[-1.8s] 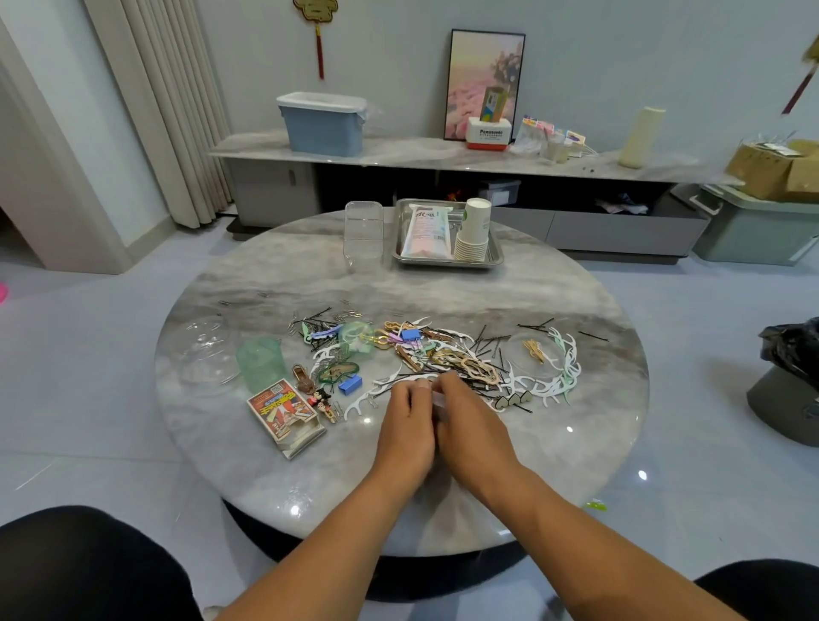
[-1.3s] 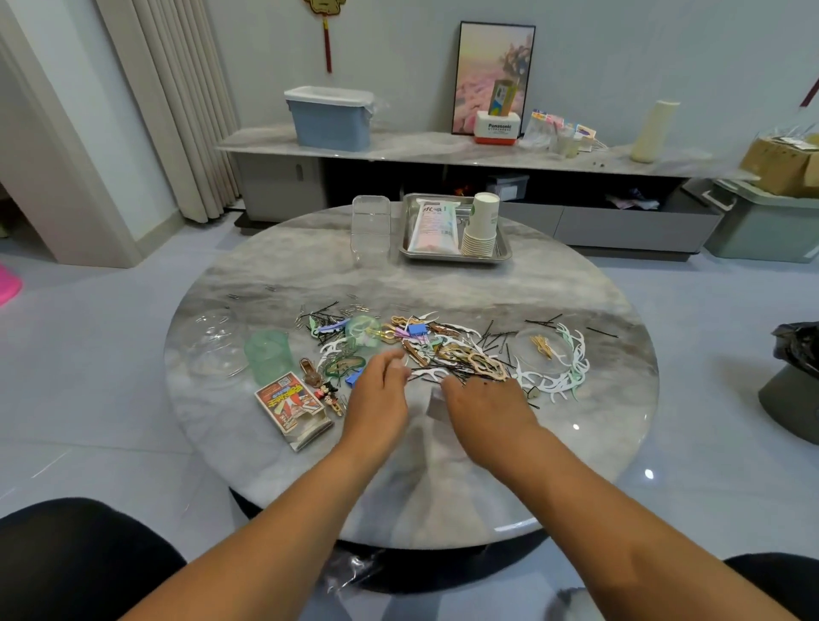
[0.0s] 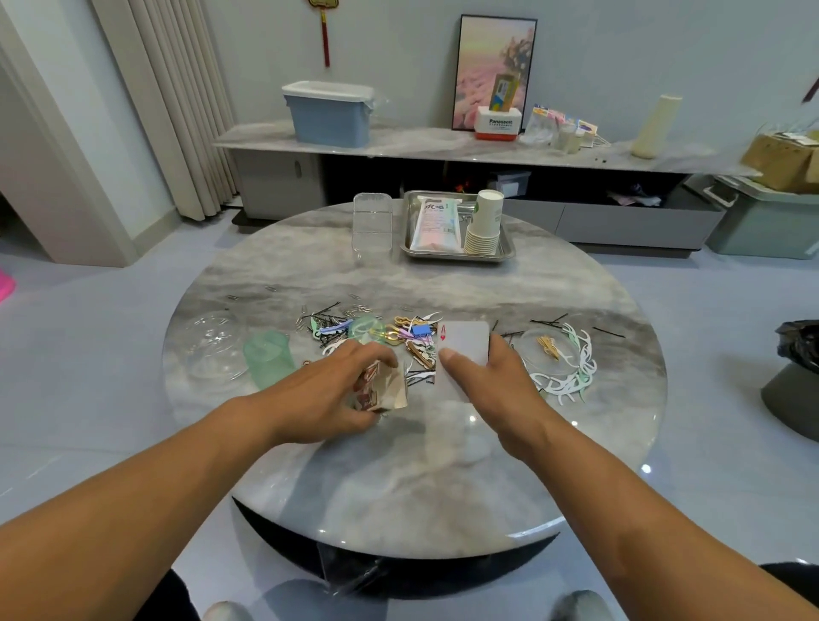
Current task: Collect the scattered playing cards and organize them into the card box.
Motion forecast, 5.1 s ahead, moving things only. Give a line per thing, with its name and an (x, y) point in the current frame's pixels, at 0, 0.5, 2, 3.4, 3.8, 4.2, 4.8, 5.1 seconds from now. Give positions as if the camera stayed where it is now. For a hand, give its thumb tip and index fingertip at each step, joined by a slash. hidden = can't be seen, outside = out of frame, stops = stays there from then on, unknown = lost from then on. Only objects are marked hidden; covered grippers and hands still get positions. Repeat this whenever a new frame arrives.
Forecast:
deck of playing cards: (462, 356) (433, 352) (453, 342) (442, 383) (447, 402) (449, 414) (450, 430) (453, 426)
colorful card box: (376, 387) (389, 377) (389, 370) (393, 374) (408, 392) (419, 423) stops
left hand: (384, 418)/(397, 369) (412, 405)/(416, 356) (411, 381)/(414, 333) (411, 390)/(419, 326) (419, 417)/(424, 351) (427, 439)/(429, 417) (436, 445)/(431, 423) (439, 440)/(422, 431)
right hand: (443, 344)/(455, 330) (418, 343)/(425, 323) (437, 331)/(440, 308) (427, 383)/(420, 356) (433, 413)/(429, 390) (442, 428)/(439, 409) (436, 445)/(436, 430) (451, 392)/(464, 363)

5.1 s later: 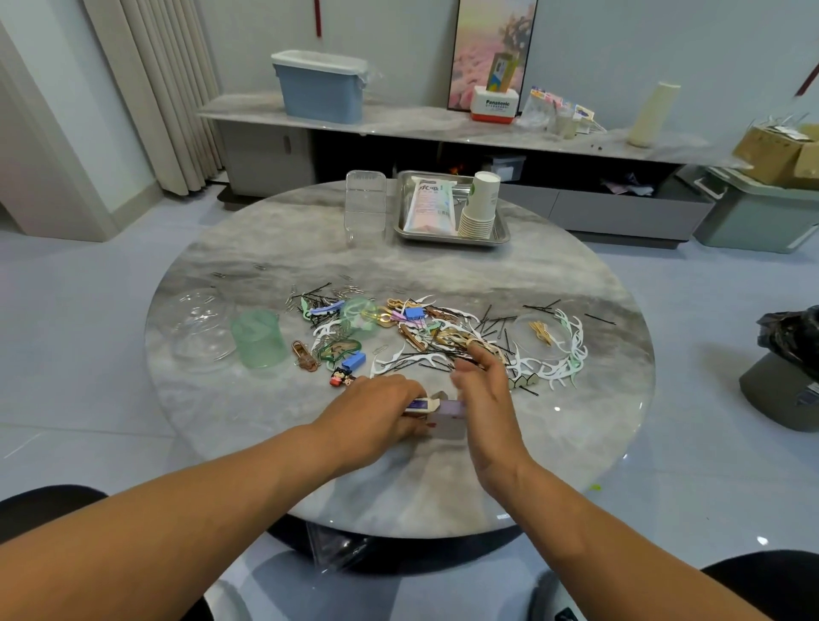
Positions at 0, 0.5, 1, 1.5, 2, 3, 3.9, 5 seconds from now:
deck of playing cards: (447, 408) (433, 363) (427, 376) hidden hidden hidden hidden hidden
colorful card box: (416, 406) (423, 367) (423, 386) (423, 397) stops
left hand: (432, 423)/(414, 413) (437, 379)/(428, 372) (423, 413)/(434, 364) (410, 358)/(437, 346) (409, 369)/(432, 367) (422, 373)/(417, 351) (462, 417)/(448, 368) (444, 418)/(442, 394)
right hand: (445, 374)/(458, 345) (459, 334)/(473, 316) (421, 383)/(411, 376) (433, 370)/(414, 358) (443, 358)/(416, 364) (441, 366)/(433, 341) (441, 369)/(440, 367) (431, 390)/(425, 362)

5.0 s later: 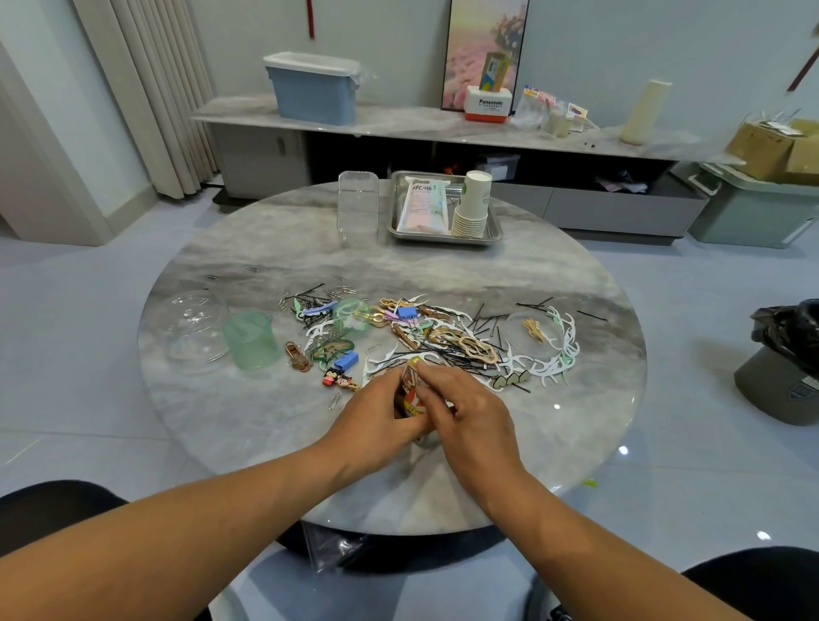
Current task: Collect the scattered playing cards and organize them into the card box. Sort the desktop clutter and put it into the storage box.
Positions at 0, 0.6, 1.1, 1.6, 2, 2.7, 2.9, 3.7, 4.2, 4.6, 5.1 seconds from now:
colorful card box: (409, 393) (382, 325) (429, 257) (457, 259) stops
clear round jar: (193, 328) (193, 328) (193, 328) (193, 328) (193, 328) (193, 328) (193, 328) (193, 328) (193, 328) (204, 328) (228, 314)
green translucent cup: (251, 339) (251, 339) (251, 339) (251, 339) (251, 339) (251, 339) (251, 339) (251, 339) (251, 339) (243, 338) (268, 317)
pile of hair clips and floss picks: (439, 337) (439, 337) (439, 337) (439, 337) (439, 337) (436, 329) (414, 332) (363, 342) (366, 330) stops
left hand: (434, 416)/(432, 392) (374, 321)/(375, 282) (369, 276)/(372, 246) (409, 268)/(416, 246) (407, 268)/(406, 254) (415, 295)/(416, 273) (395, 305)/(400, 281) (308, 353)/(294, 327) (116, 296)/(88, 298) (231, 310)/(177, 280) (251, 322)/(227, 277)
right hand: (421, 388)/(415, 360) (392, 323)/(405, 316) (450, 259)/(449, 256) (474, 262)/(471, 257) (533, 247)/(535, 275) (474, 299)/(471, 297) (441, 298)/(434, 298) (418, 326)/(431, 323) (393, 317)/(423, 306) (226, 359)/(226, 291) (255, 336)/(242, 291)

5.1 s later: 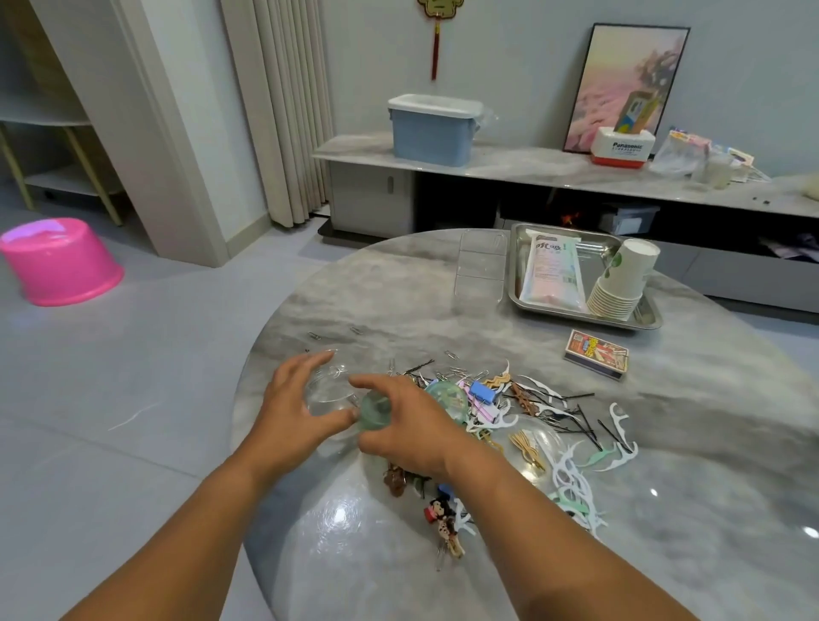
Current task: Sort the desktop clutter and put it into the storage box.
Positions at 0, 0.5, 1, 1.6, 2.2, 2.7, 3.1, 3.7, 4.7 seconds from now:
clear round jar: (329, 393) (414, 296) (435, 309) stops
green translucent cup: (374, 410) (528, 308) (528, 327) stops
green translucent lid: (445, 401) (445, 401) (445, 401) (445, 401) (471, 449) (474, 478) (476, 472) (487, 482) (535, 492)
pile of hair clips and floss picks: (505, 446) (505, 446) (505, 446) (489, 452) (506, 474) (515, 492) (505, 500) (534, 511) (580, 510)
dark green hair clip: (430, 460) (430, 460) (430, 460) (430, 460) (431, 476) (425, 477) (519, 511) stops
amber hair clip: (483, 450) (483, 450) (483, 450) (483, 450) (519, 490) (535, 509) (535, 509) (539, 508) (591, 534)
left hand: (353, 411)/(335, 352) (438, 312)/(395, 262) (359, 299)/(334, 279) (417, 356)/(421, 335) (474, 382)/(491, 360) (502, 390)/(521, 378) (306, 375)/(279, 356) (482, 449)/(472, 406) (557, 503)/(508, 457)
right hand: (358, 437)/(350, 374) (506, 306)/(526, 286) (541, 306)/(552, 298) (569, 380)/(561, 369) (539, 400)/(514, 391) (552, 393)/(526, 380) (594, 402)/(562, 386) (616, 452)/(580, 433) (666, 526)/(643, 491)

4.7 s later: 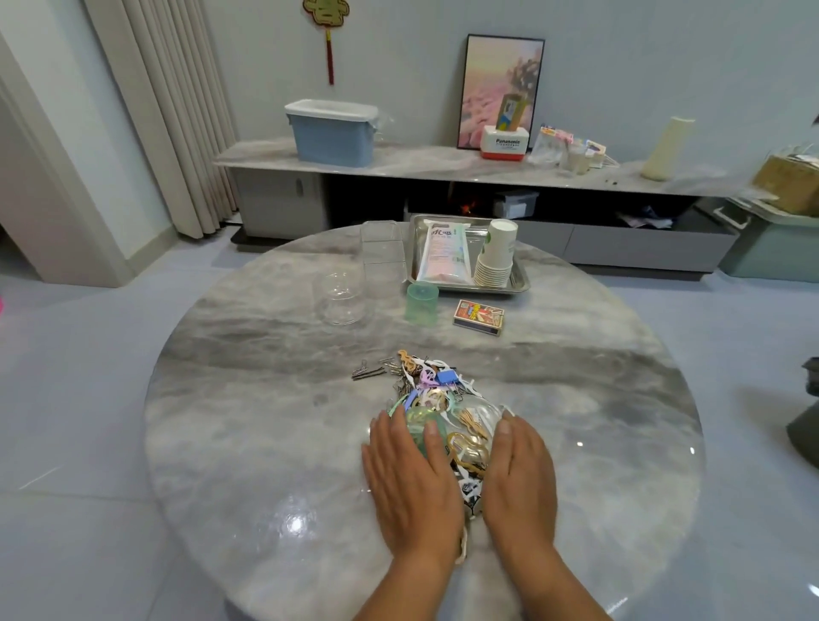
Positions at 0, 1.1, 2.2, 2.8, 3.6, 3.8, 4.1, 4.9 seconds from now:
clear round jar: (339, 296) (339, 296) (354, 300) (308, 392) (293, 401) (311, 386) (257, 384) (257, 384)
green translucent lid: (424, 429) (423, 436) (423, 436) (423, 436) (525, 388) (551, 397) hidden hidden
pile of hair clips and floss picks: (448, 429) (454, 453) stops
left hand: (428, 426)/(399, 404) (441, 347)/(454, 347) (374, 306)/(338, 276) (321, 393)/(299, 369) (325, 430)/(255, 385) (336, 397)/(262, 358) (396, 408)/(378, 359) (415, 360)/(414, 333)
right hand: (509, 427)/(505, 412) (539, 369)/(517, 366) (522, 373)/(509, 374) (451, 390)/(461, 369) (509, 388)/(532, 364) (538, 403)/(553, 378) (510, 378)/(519, 359) (402, 308)/(407, 286)

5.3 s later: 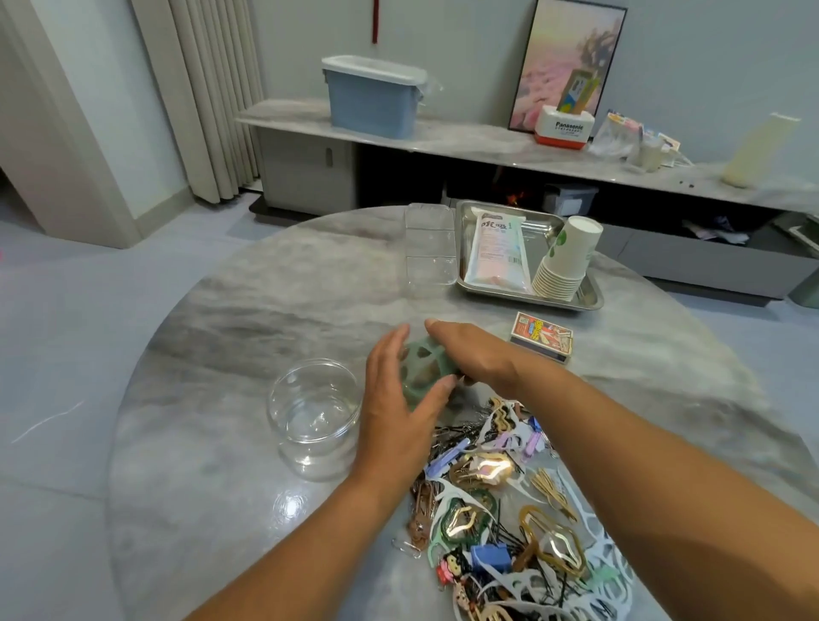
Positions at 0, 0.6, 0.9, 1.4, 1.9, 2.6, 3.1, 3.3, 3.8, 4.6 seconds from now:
green translucent cup: (425, 368) (375, 355) (351, 349) (351, 349) (351, 349) (351, 349) (351, 349) (351, 349) (351, 349) hidden
clear rectangular storage box: (430, 247) (425, 238) (406, 248) (419, 305) (449, 335) (463, 399) (463, 408) stops
dark green hair clip: (465, 520) (465, 520) (465, 520) (465, 520) (465, 520) hidden hidden hidden hidden (437, 404)
amber hair clip: (553, 542) (553, 542) (553, 542) (553, 542) (553, 542) (553, 542) (547, 554) (546, 549) (554, 584) (541, 457)
left hand: (452, 378)/(405, 321) (384, 362)/(379, 325) (409, 336)/(388, 284) (433, 352)/(444, 323) (447, 385)/(448, 390) (453, 467)/(467, 448) (431, 547)/(438, 506) (441, 514)/(451, 487) (457, 528)/(456, 508) (410, 386)/(429, 379)
right hand: (429, 321)/(419, 354) (393, 267)/(449, 222) (418, 249)/(450, 237) (462, 342)/(440, 342) (534, 398)/(515, 383) (542, 489)/(515, 451) (560, 609)/(568, 566) (568, 598)/(585, 574) (589, 620)/(586, 606) (583, 478)/(585, 476)

